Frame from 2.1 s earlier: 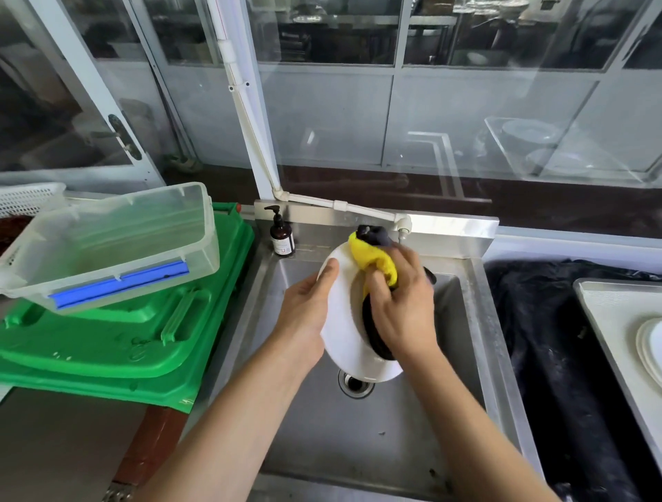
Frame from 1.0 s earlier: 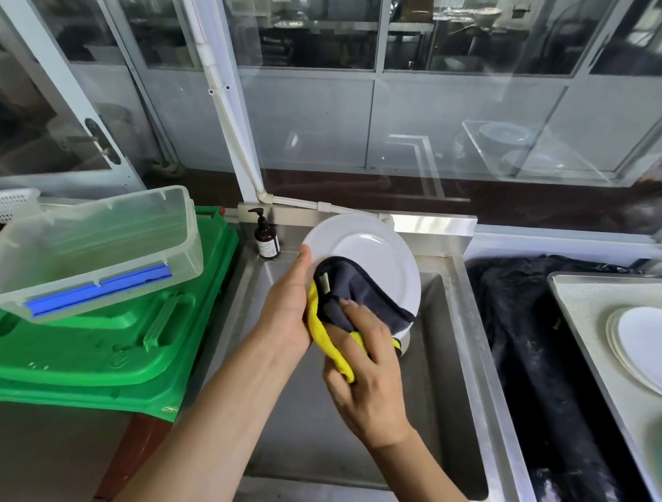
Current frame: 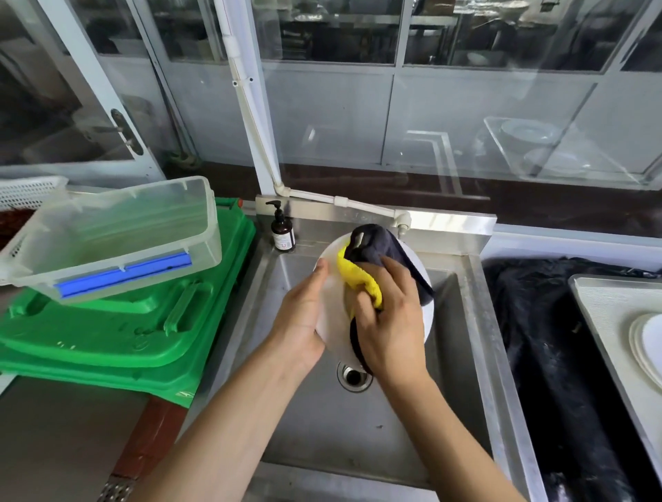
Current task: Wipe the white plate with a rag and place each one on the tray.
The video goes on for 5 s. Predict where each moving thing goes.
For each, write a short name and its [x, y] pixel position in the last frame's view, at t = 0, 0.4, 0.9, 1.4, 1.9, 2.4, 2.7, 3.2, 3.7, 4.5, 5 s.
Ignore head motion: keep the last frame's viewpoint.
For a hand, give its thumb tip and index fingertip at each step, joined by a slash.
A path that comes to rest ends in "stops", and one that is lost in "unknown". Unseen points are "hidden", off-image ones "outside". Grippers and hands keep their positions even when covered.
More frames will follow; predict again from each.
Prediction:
white plate: [373, 300] [374, 322] [361, 300] [418, 346] [433, 361] [459, 345] [425, 365] [441, 359] [518, 366] outside outside
yellow and dark gray rag: [374, 271] [376, 277] [406, 350] [495, 419] [495, 420] [492, 441] stops
left hand: [326, 263]/[344, 275] [328, 272]/[345, 282] [325, 264]/[338, 269] [387, 306]/[405, 307] [413, 318]/[410, 323] [464, 352]/[467, 353] [462, 408]/[471, 388] [404, 343]/[407, 316] [467, 323]/[478, 313] [644, 329]/[659, 324] [659, 329]/[643, 315]
right hand: [365, 288]/[356, 260] [371, 280]/[366, 259] [421, 346]/[414, 331] [501, 414]/[530, 408] [496, 443]/[532, 418] [517, 338]/[493, 356] [488, 374]/[482, 380] [507, 374]/[501, 373] [599, 377]/[588, 382] outside outside

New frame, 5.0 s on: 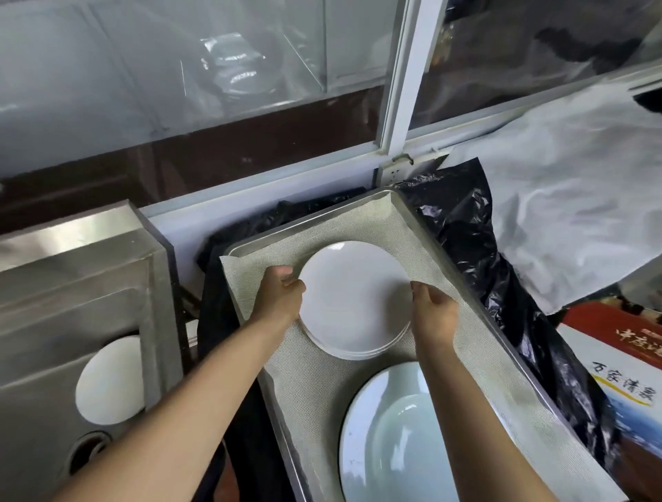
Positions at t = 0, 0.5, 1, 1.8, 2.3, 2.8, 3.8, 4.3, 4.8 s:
white plate: [112, 380] [112, 380] [112, 380] [112, 380] [112, 380] [112, 380] [99, 393] [46, 488] [26, 484]
left hand: [300, 285]/[293, 270] [308, 294]/[305, 276] [273, 329]/[284, 312] outside outside [7, 465]/[12, 448] [61, 423]/[58, 403] outside outside
right hand: [419, 286]/[411, 300] [420, 289]/[408, 294] [355, 310]/[348, 297] [34, 475]/[24, 457] outside [99, 426]/[96, 415] [140, 384]/[137, 373] [80, 441]/[90, 438] [73, 469]/[70, 457]

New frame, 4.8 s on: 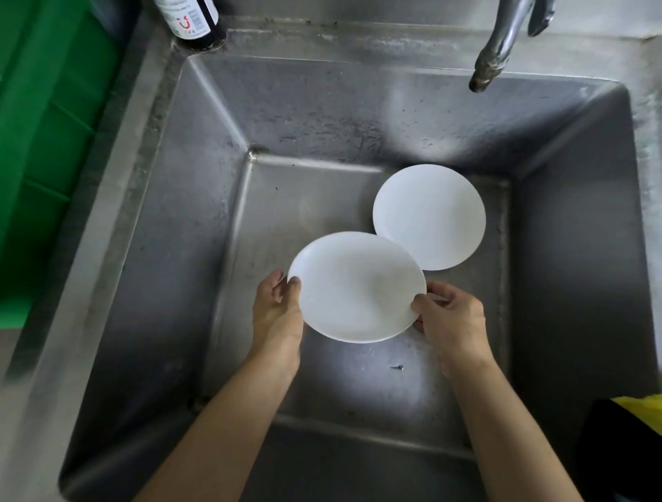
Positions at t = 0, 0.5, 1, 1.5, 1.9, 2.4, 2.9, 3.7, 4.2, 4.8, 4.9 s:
white plate: [357, 287] [366, 290] [392, 318] [524, 420] [598, 418] hidden hidden hidden hidden hidden hidden
yellow and dark gray rag: [623, 447] [623, 447] [623, 447] outside outside hidden hidden hidden hidden hidden hidden
left hand: [295, 278]/[296, 273] [282, 248]/[310, 267] [288, 256]/[335, 264] [371, 270]/[425, 324] [363, 200]/[438, 308] unknown
right hand: [417, 303]/[414, 286] [433, 337]/[445, 311] [598, 413]/[587, 373] [631, 493]/outside outside unknown

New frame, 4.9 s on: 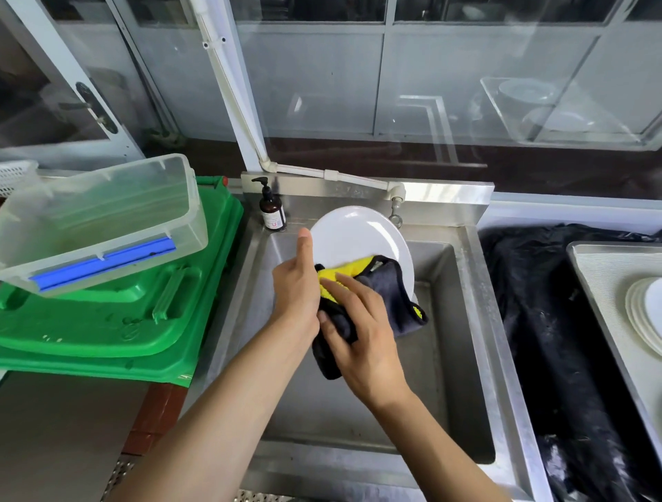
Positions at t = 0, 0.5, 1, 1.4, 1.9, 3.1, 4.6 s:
white plate: [360, 271] [368, 276] [365, 271] [358, 269] [357, 262] [347, 253] [351, 277]
yellow and dark gray rag: [365, 302] [403, 280] [371, 300] [371, 299] [363, 295] [363, 288] [423, 272]
left hand: [302, 229]/[328, 262] [308, 227]/[333, 263] [305, 230]/[330, 256] [299, 231]/[326, 249] [298, 227]/[326, 248] [287, 216]/[304, 239] [310, 228]/[319, 239]
right hand: [321, 313]/[327, 281] [397, 270]/[407, 248] [330, 316]/[333, 288] [328, 313]/[329, 285] [322, 303]/[324, 276] [349, 309]/[345, 284] [419, 255]/[437, 244]

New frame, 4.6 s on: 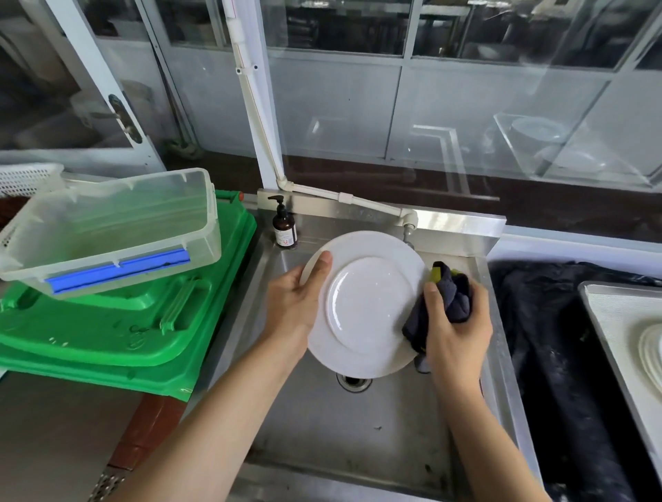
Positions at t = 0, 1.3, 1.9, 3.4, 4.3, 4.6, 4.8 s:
white plate: [366, 304] [371, 295] [365, 285] [349, 292] [343, 273] [352, 271] [347, 278]
yellow and dark gray rag: [440, 305] [388, 287] [382, 316] [383, 273] [394, 297] [368, 317] [361, 319]
left hand: [329, 252]/[336, 263] [337, 245]/[347, 260] [314, 242]/[321, 252] [307, 247]/[315, 259] [295, 231]/[308, 249] [304, 233]/[312, 247] [297, 240]/[306, 250]
right hand: [435, 286]/[453, 277] [343, 293]/[350, 265] [361, 345]/[351, 324] [383, 274]/[382, 252] [395, 302]/[397, 276] [341, 335]/[331, 313] [340, 344]/[324, 327]

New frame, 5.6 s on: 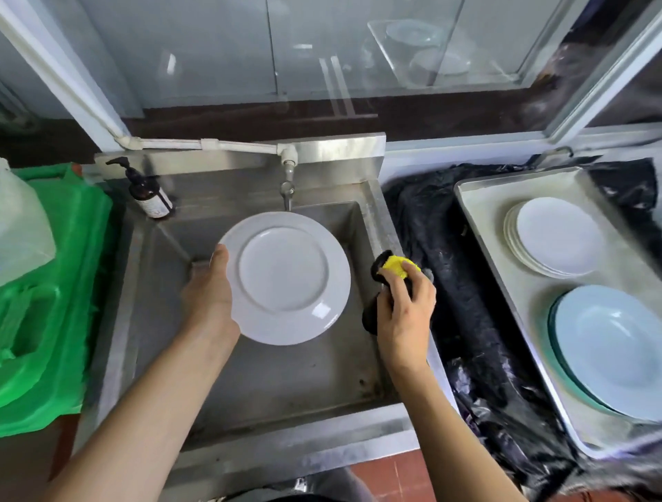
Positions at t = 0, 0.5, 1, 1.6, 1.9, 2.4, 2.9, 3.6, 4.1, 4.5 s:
white plate: [284, 278] [327, 297] [322, 282] [305, 299] [309, 297] [334, 297] [430, 284] [552, 253] [577, 240] [575, 234]
yellow and dark gray rag: [391, 285] [411, 326] [410, 350] stops
left hand: [223, 241]/[228, 253] [278, 257]/[279, 266] [297, 248]/[285, 282] [329, 340]/[310, 326] [273, 297]/[264, 271] [272, 276]/[279, 275] [376, 258]/[388, 263] [502, 232]/[512, 236] [535, 221]/[542, 224] [545, 226]/[549, 222]
right hand: [389, 292]/[385, 271] [400, 346]/[409, 314] [397, 279]/[392, 277] [369, 293]/[367, 292] [373, 289]/[372, 287] [398, 286]/[395, 278] [491, 276]/[489, 269] [606, 250]/[595, 252] [619, 244]/[630, 253] [619, 242]/[609, 239]

